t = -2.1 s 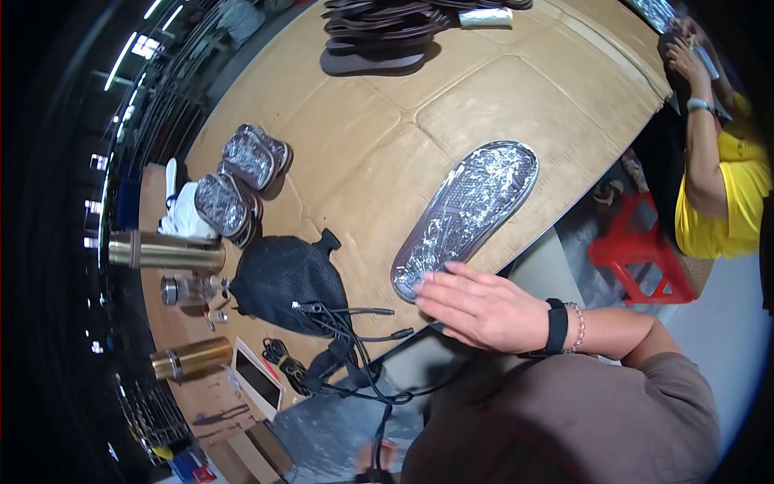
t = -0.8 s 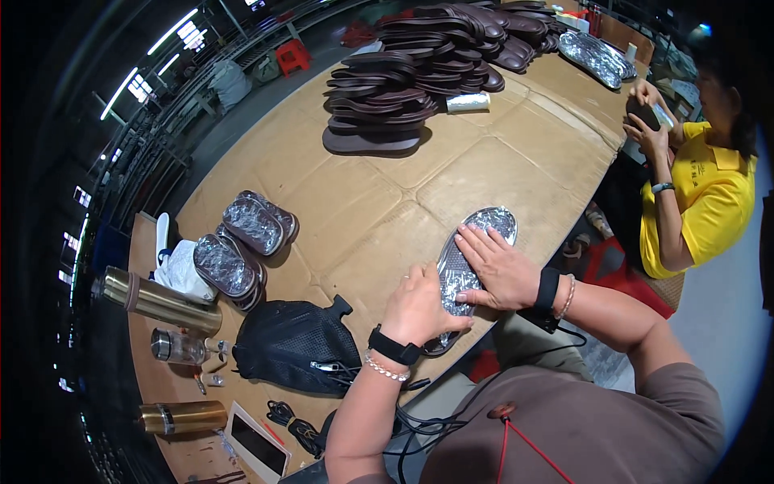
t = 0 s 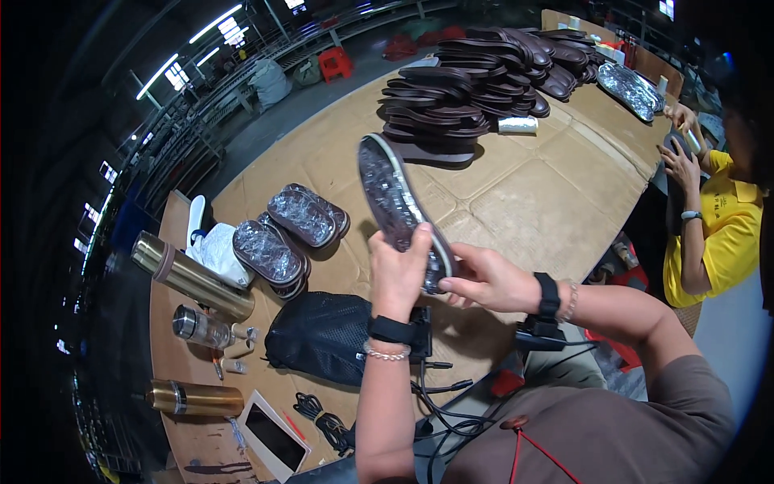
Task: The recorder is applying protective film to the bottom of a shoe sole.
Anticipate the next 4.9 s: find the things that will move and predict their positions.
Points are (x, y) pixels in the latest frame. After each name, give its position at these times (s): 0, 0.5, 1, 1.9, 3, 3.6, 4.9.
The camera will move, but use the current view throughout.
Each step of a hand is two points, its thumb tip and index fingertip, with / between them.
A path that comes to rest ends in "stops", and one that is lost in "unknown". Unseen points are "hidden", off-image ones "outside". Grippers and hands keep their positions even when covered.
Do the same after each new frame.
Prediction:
film-covered brown shoe sole: (400, 211) (307, 212) stops
brown shoe sole: hidden hidden (445, 120) (467, 262) (495, 257) stops
roll of clear film with yellow tape edge: (518, 125) (518, 125) (518, 125) (518, 125) (531, 162) (512, 309) (530, 302)
left hand: (423, 227)/(394, 234) (376, 227)/(327, 229) (414, 253)/(390, 233) (441, 275)/(433, 244) (475, 324)/(476, 254) (512, 318)/(502, 257) (521, 303)/(506, 285)
right hand: (440, 282)/(434, 268) (345, 249)/(353, 244) (470, 136)/(470, 136) (507, 198)/(502, 178) (554, 185)/(554, 146) (517, 302)/(512, 263) (517, 310)/(527, 271)

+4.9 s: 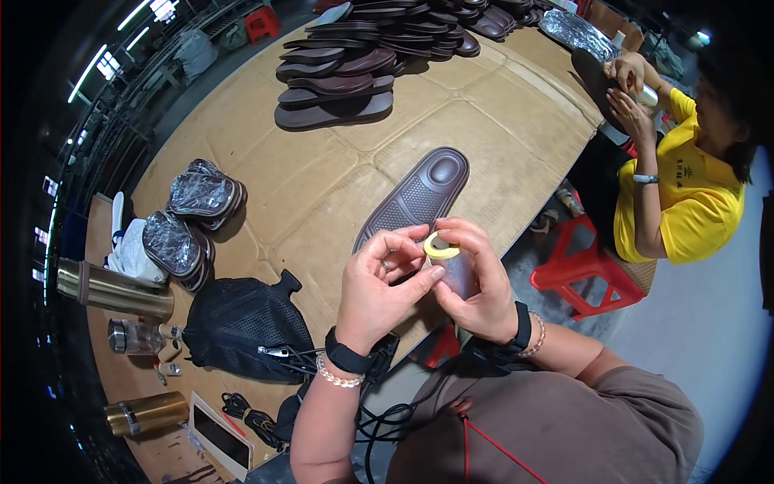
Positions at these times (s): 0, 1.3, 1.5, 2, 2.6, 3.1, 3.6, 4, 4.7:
roll of clear film with yellow tape edge: (451, 267) (474, 290) (471, 299) (476, 293) (471, 302) (477, 294) (486, 296) (502, 280) (499, 273)
left hand: (438, 272)/(417, 250) (427, 260)/(431, 262) (430, 261)/(435, 262) (431, 260)/(442, 255) (448, 273)/(446, 271) (441, 262)/(436, 267) (435, 263)/(435, 267) (460, 311)/(481, 296) (465, 316)/(462, 314)
right hand: (435, 279)/(441, 234) (450, 272)/(446, 244) (452, 269)/(442, 246) (467, 251)/(458, 233) (454, 272)/(448, 251) (456, 271)/(455, 252) (465, 263)/(462, 259) (498, 229)/(486, 227) (500, 211)/(490, 214)

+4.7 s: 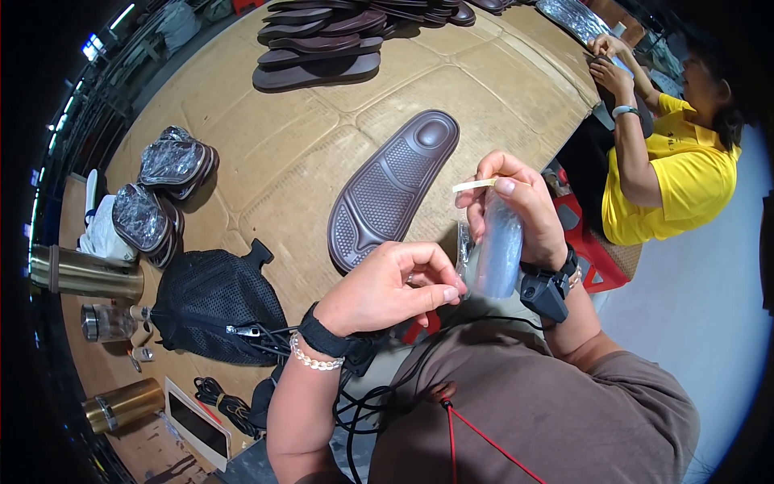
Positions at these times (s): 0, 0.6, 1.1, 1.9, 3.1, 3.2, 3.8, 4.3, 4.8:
brown shoe sole: (388, 189) (388, 189) (388, 189) (426, 200) (375, 187) (361, 191) (431, 202) (430, 204) (423, 200)
roll of clear film with yellow tape edge: (499, 243) (524, 238) (507, 252) (505, 260) (498, 262) (478, 277) (502, 268) (469, 270) (450, 262)
left hand: (454, 292)/(450, 290) outside (383, 379)/(374, 351) (368, 263)/(383, 220) (301, 188)/(267, 154) (331, 190)/(276, 179) (392, 261)/(411, 201) (385, 240)/(388, 208) (389, 248)/(386, 225)
right hand: (497, 176)/(485, 180) (508, 186)/(502, 181) (484, 208)/(480, 205) (474, 235)/(473, 227) (478, 222)/(479, 220) (464, 242)/(462, 237) (481, 237)/(480, 223) (446, 243)/(454, 226) (426, 237)/(433, 214)

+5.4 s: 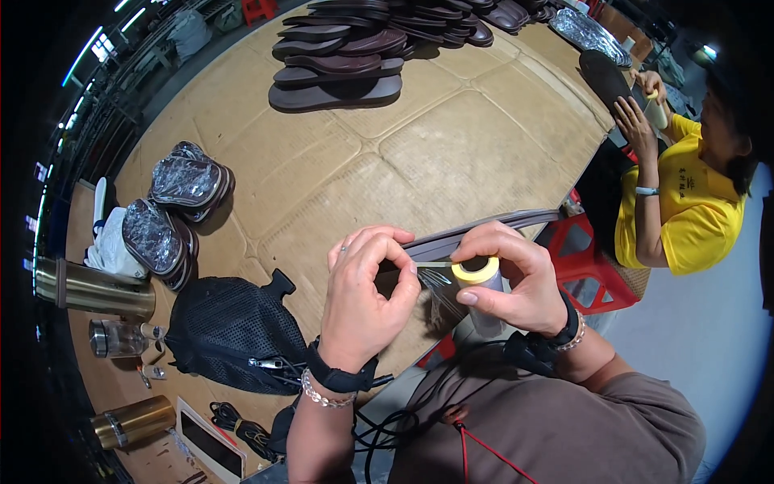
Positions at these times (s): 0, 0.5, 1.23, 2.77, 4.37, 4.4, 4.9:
brown shoe sole: (450, 241) (447, 243) (444, 242) (447, 241) (444, 230) (444, 229) (450, 224)
roll of clear film with yellow tape edge: (483, 294) (479, 297) (473, 293) (473, 297) (482, 281) (482, 281) (484, 273)
left hand: (408, 267)/(400, 268) (401, 270)/(395, 271) (403, 276)/(390, 278) (402, 275)/(393, 280) (410, 280)/(399, 252) (411, 281)/(400, 252) (416, 291)/(429, 271)
right hand: (455, 300)/(456, 256) (463, 293)/(459, 252) (455, 296)/(457, 250) (456, 301)/(457, 257) (467, 289)/(466, 242) (468, 289)/(467, 241) (470, 285)/(470, 232)

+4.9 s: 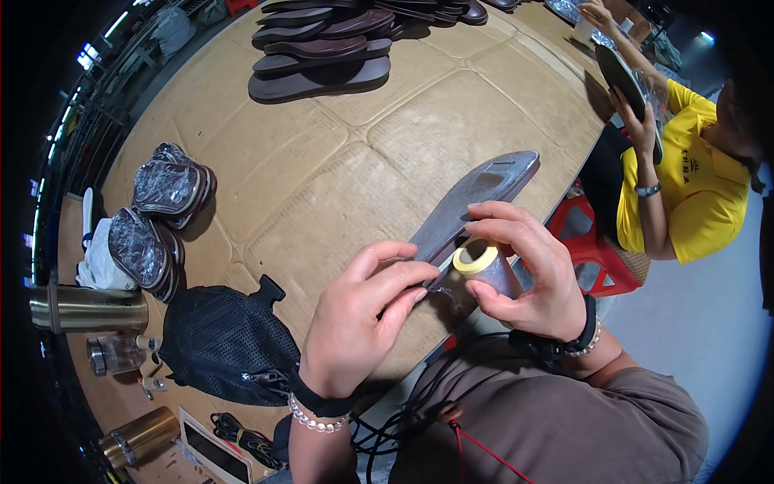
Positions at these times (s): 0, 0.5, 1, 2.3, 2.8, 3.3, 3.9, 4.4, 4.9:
roll of clear film with yellow tape edge: (489, 273) (491, 278) (513, 254) (518, 262) (518, 240) (521, 237) (520, 229) (528, 233) (525, 225)
left hand: (414, 294)/(428, 272) (411, 299)/(441, 275) (411, 298)/(441, 276) (404, 301)/(442, 270) stops
right hand: (473, 286)/(473, 229) (475, 291)/(478, 240) (494, 264)/(504, 218) (492, 271)/(498, 239) (502, 269)/(474, 257) (502, 267)/(473, 261) (503, 258)/(476, 251) (514, 264)/(489, 246) (509, 253)/(488, 237)

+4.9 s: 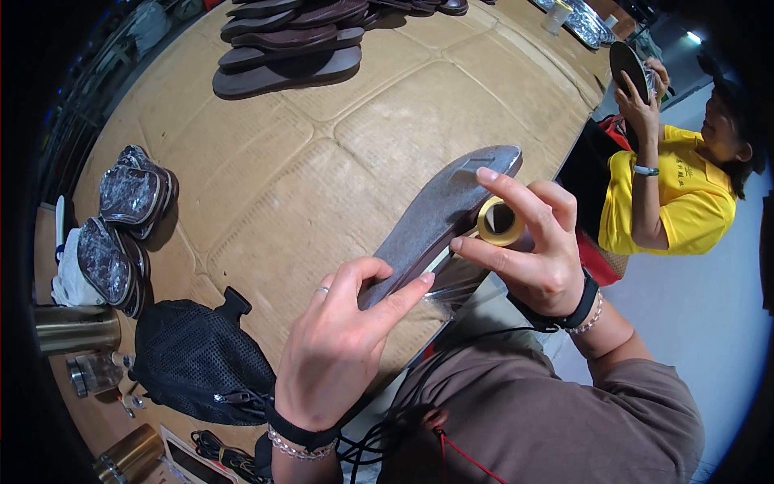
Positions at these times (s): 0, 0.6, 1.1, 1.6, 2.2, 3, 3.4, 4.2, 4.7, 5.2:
brown shoe sole: (433, 223) (429, 220) (420, 227) (413, 228) (423, 200) (423, 217) (422, 216) (431, 214) stops
roll of clear film with yellow tape edge: (507, 226) (502, 219) (498, 211) (489, 206) (484, 195) (474, 212) (489, 217) (502, 214) (514, 205) (516, 198)
left hand: (379, 310)/(419, 278) (372, 309)/(415, 277) (357, 323)/(390, 299) (357, 304)/(358, 244) (425, 302)/(440, 229) (374, 316)/(412, 259) (378, 313)/(418, 255) (377, 320)/(433, 251) (382, 317)/(436, 252) (388, 309)/(436, 251)
right hand: (489, 257)/(466, 241) (492, 246)/(462, 237) (485, 241)/(458, 230) (480, 237)/(450, 226) (475, 231)/(454, 213) (465, 246)/(438, 228) (474, 237)/(456, 185) (474, 228)/(485, 178) (480, 221)/(503, 182) (482, 205)/(499, 168)

